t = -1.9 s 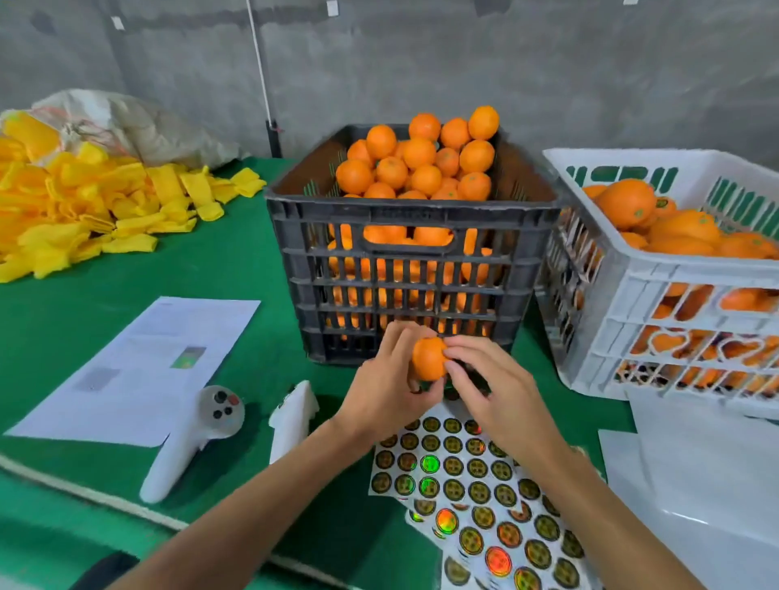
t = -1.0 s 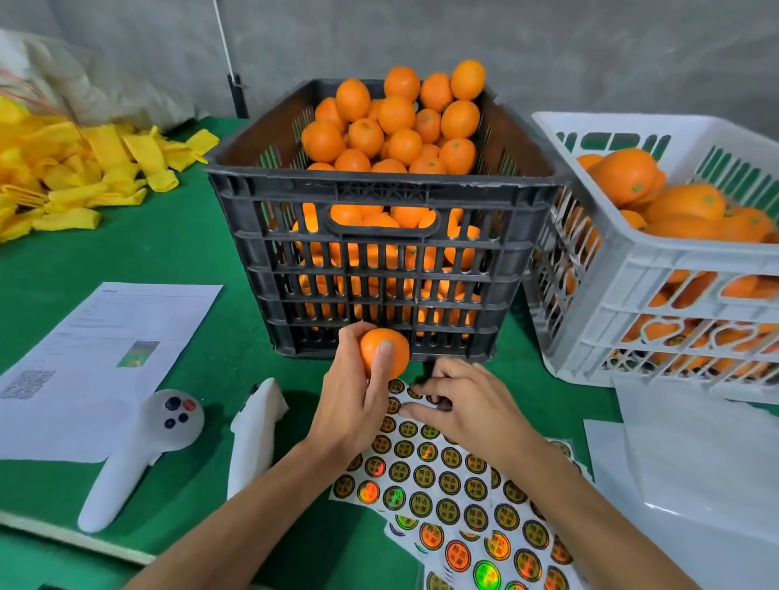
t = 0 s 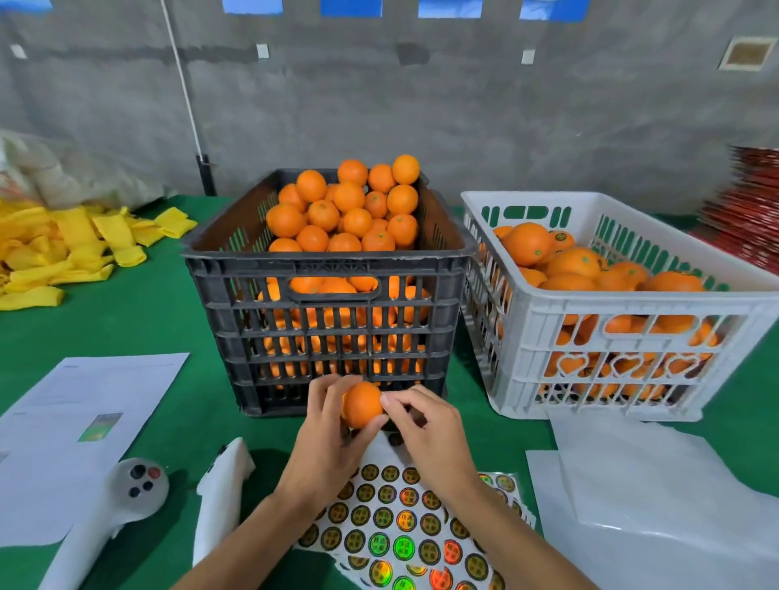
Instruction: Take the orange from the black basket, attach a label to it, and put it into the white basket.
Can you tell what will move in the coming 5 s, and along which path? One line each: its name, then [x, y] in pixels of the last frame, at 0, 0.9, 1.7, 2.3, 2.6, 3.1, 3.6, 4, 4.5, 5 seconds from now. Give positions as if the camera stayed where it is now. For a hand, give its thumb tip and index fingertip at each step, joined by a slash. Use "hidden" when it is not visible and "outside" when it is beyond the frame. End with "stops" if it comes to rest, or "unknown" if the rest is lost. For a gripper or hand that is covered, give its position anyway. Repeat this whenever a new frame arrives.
orange: hidden hidden hidden [356, 168] [384, 334] [347, 401] [361, 409] [370, 418] stops
left hand: [384, 422]/[367, 381] [452, 202]/[450, 158] [292, 279]/[293, 264] [365, 204]/[374, 163] [404, 361]/[370, 300] [354, 392]/[351, 393] [371, 401]/[359, 405] [382, 415]/[361, 414] stops
right hand: [389, 395]/[382, 411] [519, 220]/[552, 182] [375, 219]/[391, 245] [381, 178]/[391, 142] [374, 340]/[386, 300] [376, 455]/[388, 428] [378, 440]/[388, 430] [371, 451]/[388, 427] [376, 442]/[388, 426] [386, 442]/[390, 433]

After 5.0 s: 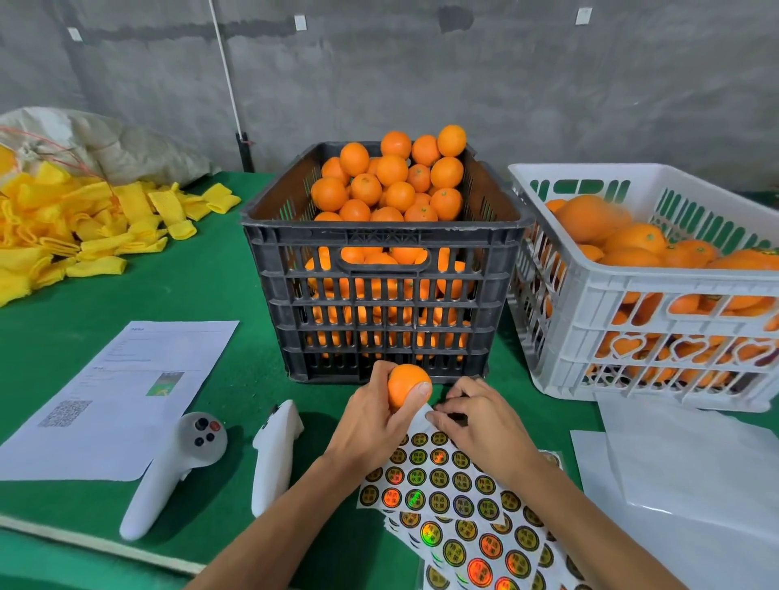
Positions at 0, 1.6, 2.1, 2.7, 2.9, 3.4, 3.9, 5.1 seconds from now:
orange: [409, 386] [698, 248] stops
orange: hidden hidden hidden hidden [368, 182] [397, 309] [391, 387] [393, 387]
sheet of round holographic stickers: [436, 472] hidden [428, 394] [428, 394] [428, 394] [428, 394] [426, 471] [424, 464]
left hand: [426, 386]/[405, 381] [413, 202]/[399, 211] unknown
right hand: [429, 413]/[432, 405] [499, 158]/[498, 129] [444, 184]/[445, 213] [451, 182]/[458, 220] [453, 169]/[449, 199] [438, 317]/[426, 286] [412, 426]/[417, 389] [418, 373]/[408, 365]

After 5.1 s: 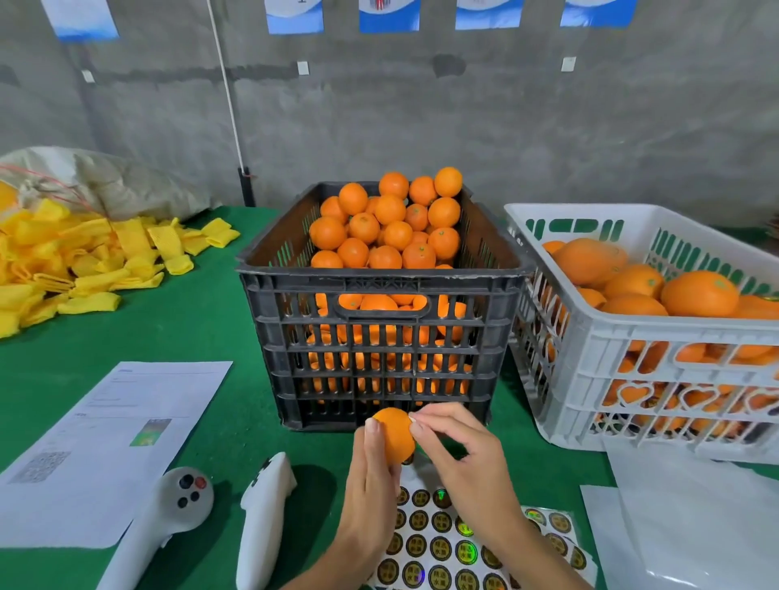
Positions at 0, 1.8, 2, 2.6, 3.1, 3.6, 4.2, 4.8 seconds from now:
orange: [392, 435] [672, 269] stops
orange: hidden hidden hidden [413, 358] [379, 445] [380, 443] [379, 448] [386, 454]
sheet of round holographic stickers: [426, 529] [426, 529] [426, 529] [426, 529] [419, 541] [416, 547] [424, 562] [429, 562]
right hand: [418, 425]/[407, 416] [446, 228]/[443, 228] [447, 220]/[441, 215] [425, 345]/[422, 326] [398, 478]/[407, 451] [387, 479]/[401, 448] [390, 475]/[405, 441] [412, 457]/[410, 463]

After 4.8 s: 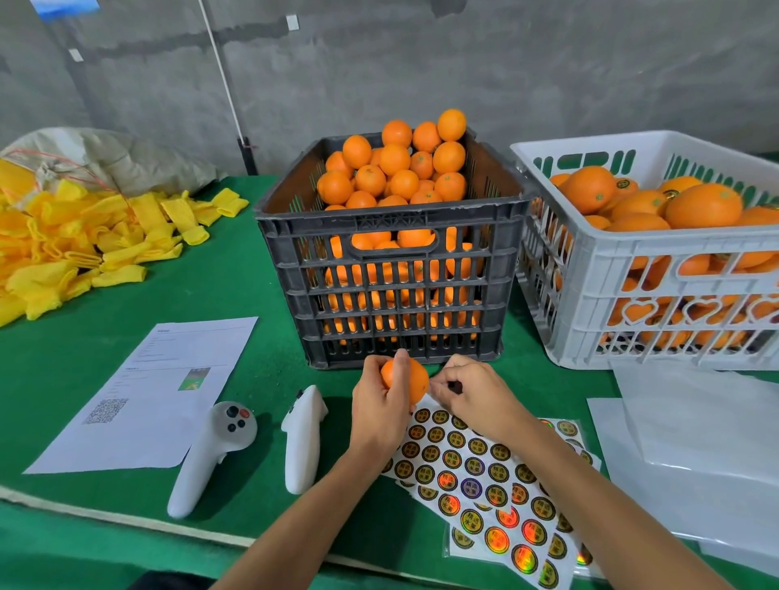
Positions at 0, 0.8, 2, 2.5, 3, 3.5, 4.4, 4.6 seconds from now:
orange: hidden hidden hidden hidden hidden [431, 270] [374, 371] [375, 371]
left hand: [403, 353]/[403, 364] [383, 342]/[403, 357] [419, 218]/[413, 228] unknown
right hand: [430, 384]/[428, 390] [407, 397]/[404, 353] [500, 124]/[494, 124] [488, 162]/[472, 158] [495, 139]/[480, 136] [451, 247]/[433, 226] [402, 404]/[418, 398] [410, 396]/[413, 394]

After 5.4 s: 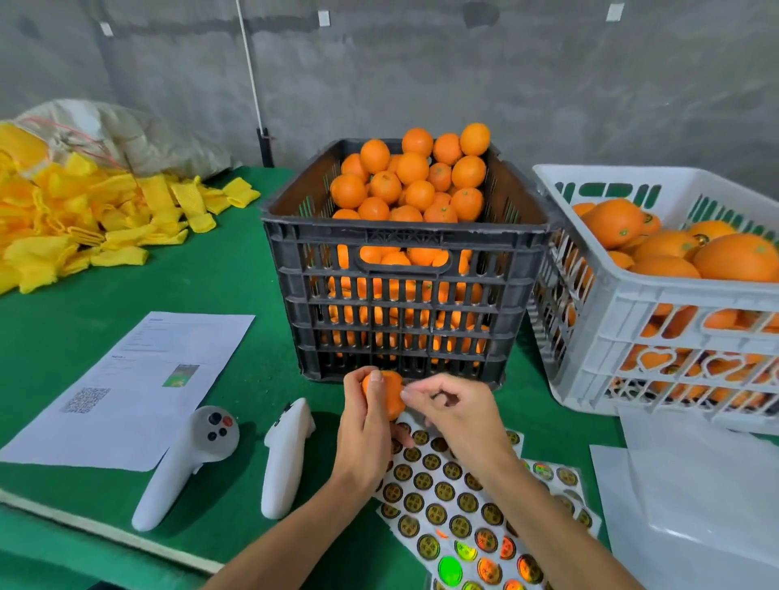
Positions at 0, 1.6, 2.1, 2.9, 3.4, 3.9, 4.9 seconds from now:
orange: [385, 394] hidden [633, 230] stops
orange: hidden hidden hidden [442, 139] [428, 256] [378, 377] [382, 381]
sheet of round holographic stickers: [438, 487] [438, 487] [438, 487] [438, 487] [438, 487] [444, 476] [463, 448]
left hand: [376, 373]/[388, 374] [514, 142]/[504, 151] [451, 211]/[461, 192] [454, 156]/[465, 115] [451, 276]/[415, 213] [362, 361]/[374, 375] [368, 364]/[384, 361]
right hand: [405, 391]/[406, 388] [620, 161]/[649, 119] [489, 195]/[479, 191] [502, 121]/[505, 107] [445, 255]/[452, 220] [402, 406]/[418, 390] [396, 380]/[391, 361]

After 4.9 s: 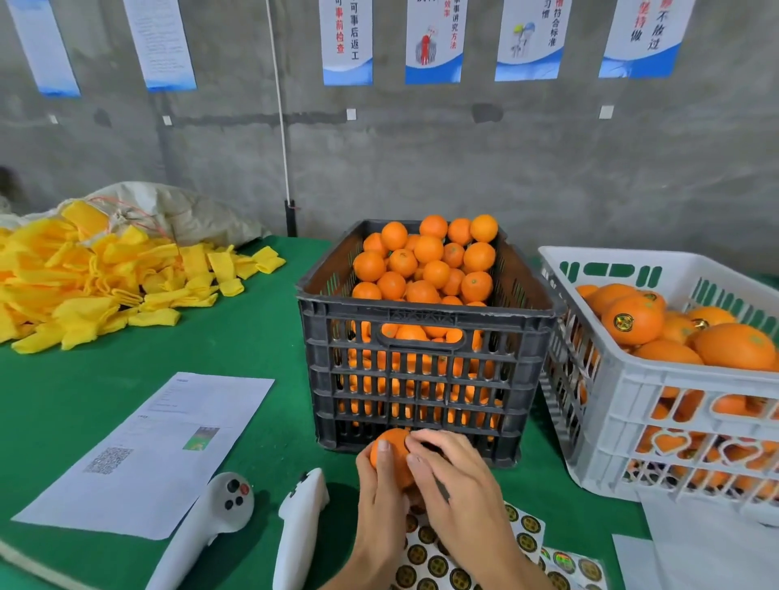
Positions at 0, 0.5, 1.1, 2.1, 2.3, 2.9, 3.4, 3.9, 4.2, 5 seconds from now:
orange: [394, 456] [510, 313] [668, 303] stops
orange: [370, 266] [370, 266] [370, 266] [404, 240] [459, 223] [460, 470] [440, 483] [437, 486] stops
sheet of round holographic stickers: [444, 553] [444, 553] [444, 553] [444, 553] [444, 553] [444, 553] [473, 564] [467, 570] [470, 576] [469, 581]
left hand: [384, 440]/[399, 436] [565, 326]/[544, 281] [426, 292]/[420, 281] [416, 256]/[413, 223] [471, 251]/[463, 198] [498, 491]/[469, 447] [472, 480]/[438, 462] [468, 486]/[436, 462] [469, 489]/[434, 464] [465, 493]/[429, 465]
right hand: [412, 458]/[406, 438] [539, 339]/[573, 290] [513, 249]/[513, 228] [470, 240]/[466, 235] [469, 225]/[481, 198] [488, 436]/[495, 471] [466, 515]/[468, 485] [470, 507]/[471, 501] [473, 506]/[470, 495] [466, 515]/[469, 486]

